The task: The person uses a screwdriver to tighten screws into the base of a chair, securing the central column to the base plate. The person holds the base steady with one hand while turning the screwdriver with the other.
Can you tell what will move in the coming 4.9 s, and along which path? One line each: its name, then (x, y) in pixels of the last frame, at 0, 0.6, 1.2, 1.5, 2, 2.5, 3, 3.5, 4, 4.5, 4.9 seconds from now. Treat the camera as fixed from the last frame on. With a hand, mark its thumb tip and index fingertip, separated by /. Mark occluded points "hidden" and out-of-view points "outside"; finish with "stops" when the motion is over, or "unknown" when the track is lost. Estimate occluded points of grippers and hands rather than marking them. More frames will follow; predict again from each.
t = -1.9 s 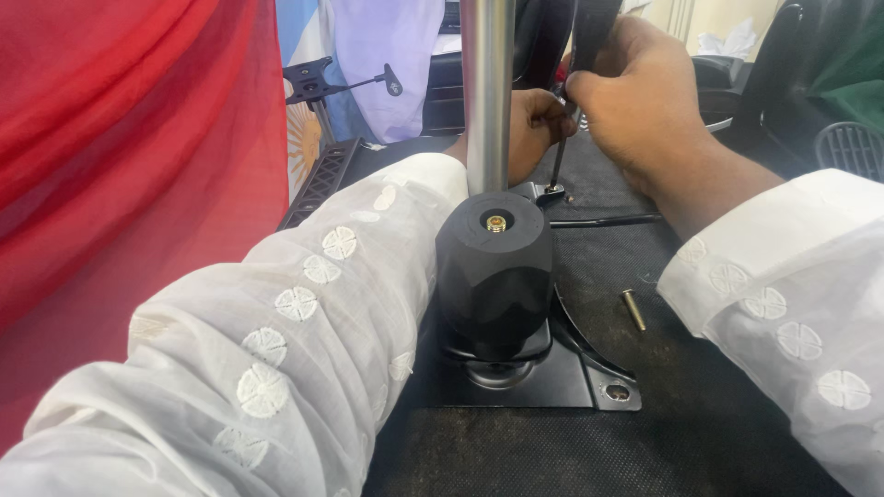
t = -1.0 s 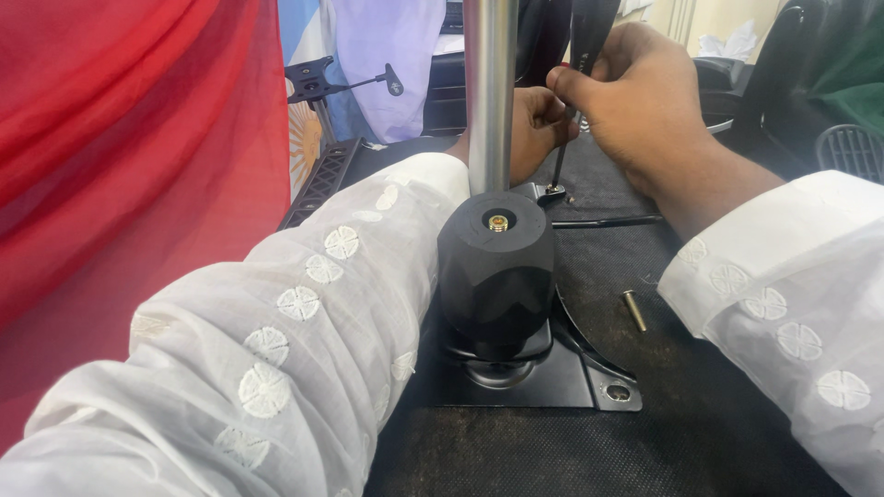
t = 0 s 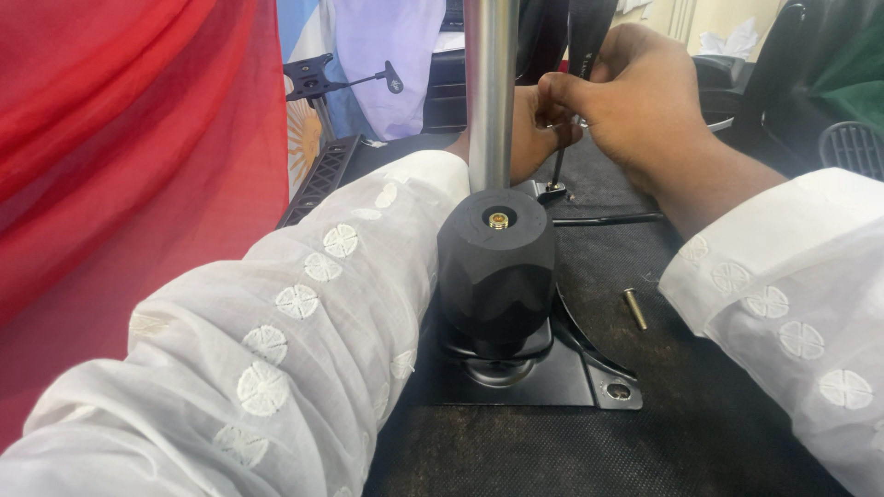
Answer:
black-handled screwdriver: (581, 58) (587, 57) (587, 56) (587, 53) (585, 51) (578, 54) (591, 49) (601, 52) (596, 58) (602, 54) (621, 93)
left hand: (581, 127)/(565, 117) (578, 130)/(561, 124) (576, 126)/(565, 131) (582, 119)/(577, 117) (580, 125)/(566, 131) (578, 128)/(561, 131) (581, 133)/(565, 128) (580, 134)/(568, 133) (582, 135)/(569, 127) (579, 135)/(567, 121) (452, 131)/(441, 141)
right hand: (562, 88)/(583, 74) (558, 82)/(584, 72) (564, 83)/(592, 67) (573, 79)/(587, 55) (565, 76)/(568, 61) (577, 77)/(576, 45) (569, 69)/(576, 38) (571, 65)/(586, 53) (563, 78)/(589, 64) (570, 75)/(587, 64) (581, 130)/(601, 126)

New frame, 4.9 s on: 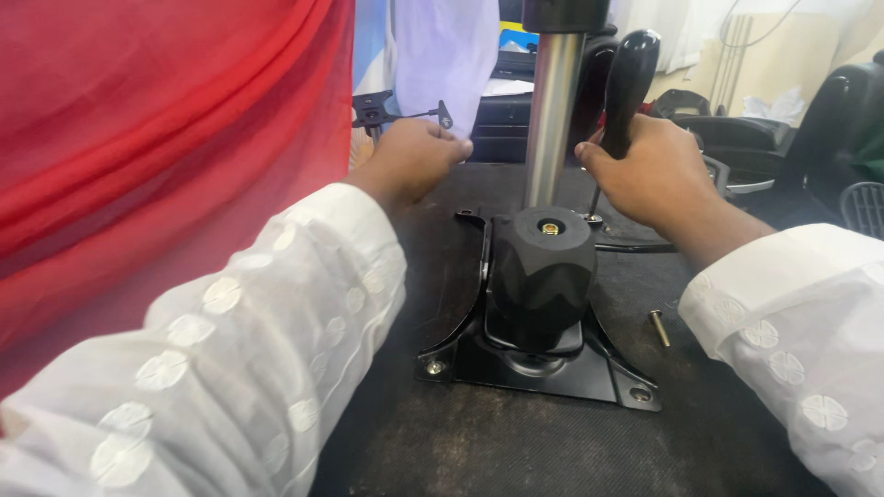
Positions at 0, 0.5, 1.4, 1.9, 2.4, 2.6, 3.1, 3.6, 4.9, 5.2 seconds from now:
black-handled screwdriver: (619, 121) (626, 116) (704, 107) (607, 122) (614, 125) (609, 129) (639, 108) (728, 74) (718, 384) (649, 412)
bunch of metal screws: hidden hidden hidden hidden hidden hidden hidden hidden (572, 436) (566, 403)
left hand: (467, 148)/(457, 156) (471, 263)/(450, 275) (448, 225)/(443, 233) (440, 210)/(422, 210) (442, 213)/(426, 211) (440, 213)/(422, 212) (436, 216)/(429, 206) (417, 171)/(412, 178) (598, 391)/(629, 381) (572, 362)/(615, 342)
right hand: (583, 152)/(601, 150) (587, 141)/(597, 141) (632, 119)/(629, 120) (566, 165)/(588, 185) (582, 162)/(596, 182) (581, 159)/(596, 183) (602, 129)/(603, 142) (685, 56)/(669, 79) (612, 366)/(595, 352) (592, 393)/(579, 378)

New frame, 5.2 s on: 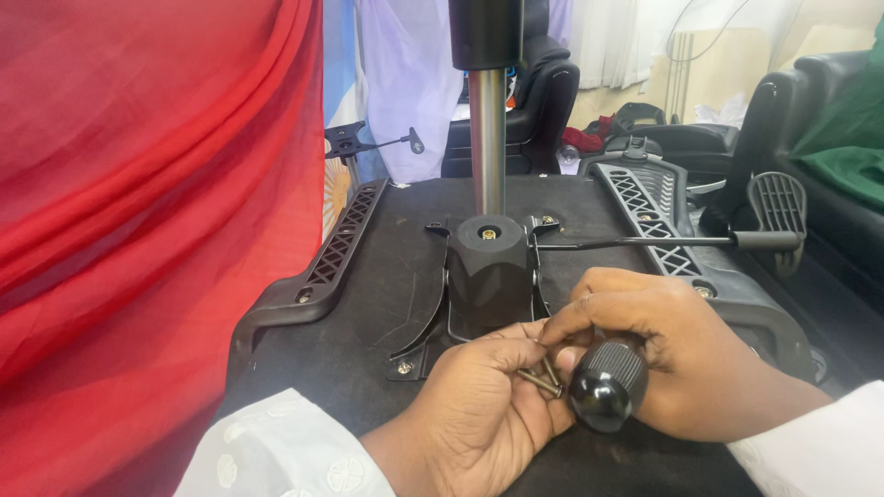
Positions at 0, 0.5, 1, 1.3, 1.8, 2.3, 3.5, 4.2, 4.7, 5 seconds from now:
black-handled screwdriver: (610, 376) (574, 383) (605, 369) (691, 267) (629, 316) (602, 332) (605, 340) (646, 235) (660, 154) (656, 185)
bunch of metal screws: (543, 378) (544, 354) (554, 348) (527, 360) hidden hidden hidden hidden hidden hidden
metal screw: hidden hidden hidden (601, 276) (593, 351) hidden hidden (594, 363) stops
left hand: (546, 341)/(583, 322) (513, 310)/(594, 318) (509, 304)/(586, 308) (543, 331)/(570, 327) (546, 369)/(548, 351) (561, 386)/(556, 389) (584, 385)/(567, 357) (595, 389)/(588, 356) (617, 377)/(596, 367) (602, 376)/(599, 370)
right hand: (561, 364)/(548, 350) (566, 388)/(535, 347) (579, 371)/(553, 328) (615, 289)/(621, 273) (607, 348)/(600, 336) (609, 362)/(587, 343) (590, 376)/(567, 347) (652, 284)/(640, 260) (668, 152)/(625, 140) (658, 192)/(632, 174)

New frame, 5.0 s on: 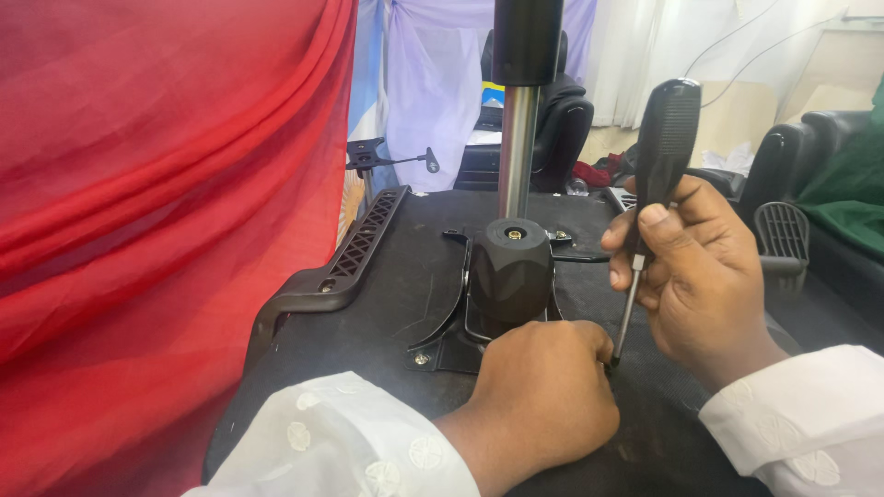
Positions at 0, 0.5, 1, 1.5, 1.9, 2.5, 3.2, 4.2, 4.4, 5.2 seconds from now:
black-handled screwdriver: (655, 200) (649, 211) (651, 212) (643, 208) (631, 211) (628, 219) (624, 213) (649, 219) (639, 213) (626, 221)
left hand: (602, 375)/(598, 370) (613, 375)/(585, 370) stops
right hand: (657, 206)/(634, 191) (634, 233)/(636, 192) (627, 238)/(631, 190) (618, 242)/(624, 197) (623, 245)/(589, 224) (641, 255)/(602, 231) (636, 243)/(602, 225) (650, 260)/(608, 232) (629, 251)/(599, 228) (607, 274)/(588, 248)

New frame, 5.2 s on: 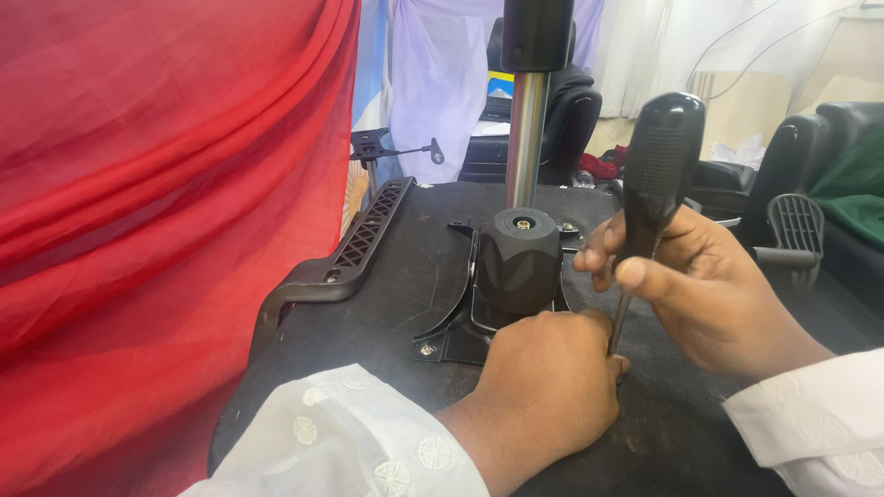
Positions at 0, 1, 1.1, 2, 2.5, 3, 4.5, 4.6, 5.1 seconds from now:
black-handled screwdriver: (646, 214) (644, 213) (649, 213) (667, 217) (678, 213) (649, 215) (656, 215) (660, 214) (642, 218)
left hand: (627, 373)/(593, 369) (641, 360)/(600, 361) (640, 352)/(605, 356) (633, 345)/(604, 354) (628, 345)/(603, 350) (633, 346)/(602, 352) (628, 376)/(592, 370) stops
right hand: (626, 269)/(605, 242) (626, 274)/(611, 236) (620, 282)/(616, 234) (671, 259)/(620, 243) (660, 248)/(623, 230) (638, 266)/(617, 240) (634, 267)/(604, 242) (632, 269)/(595, 252) (639, 266)/(603, 257)

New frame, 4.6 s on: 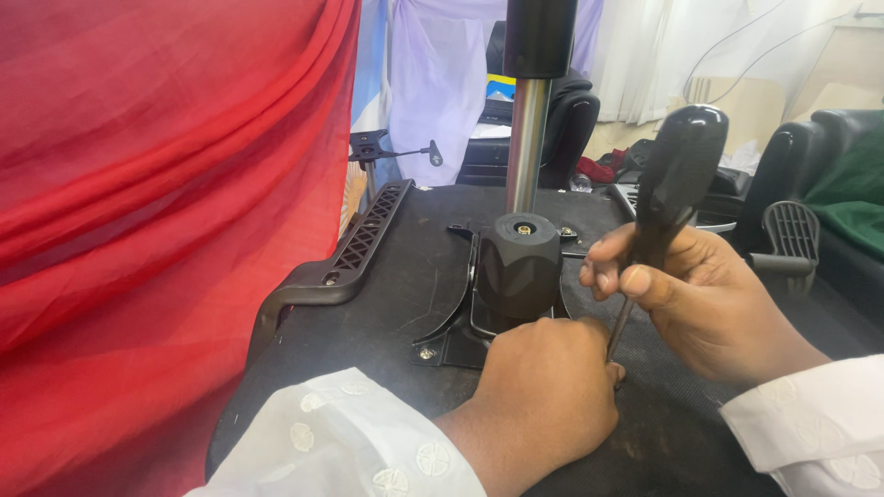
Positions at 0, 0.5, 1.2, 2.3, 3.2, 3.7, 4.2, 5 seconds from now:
black-handled screwdriver: (659, 221) (641, 224) (654, 222) (652, 224) (638, 230) (650, 224) (651, 228) (681, 218)
right hand: (630, 275)/(594, 257) (637, 272)/(601, 263) (638, 270)/(614, 251) (655, 266)/(611, 252) (627, 285)/(592, 228) (619, 277)/(612, 233) (617, 289)/(616, 248) (636, 266)/(616, 236)

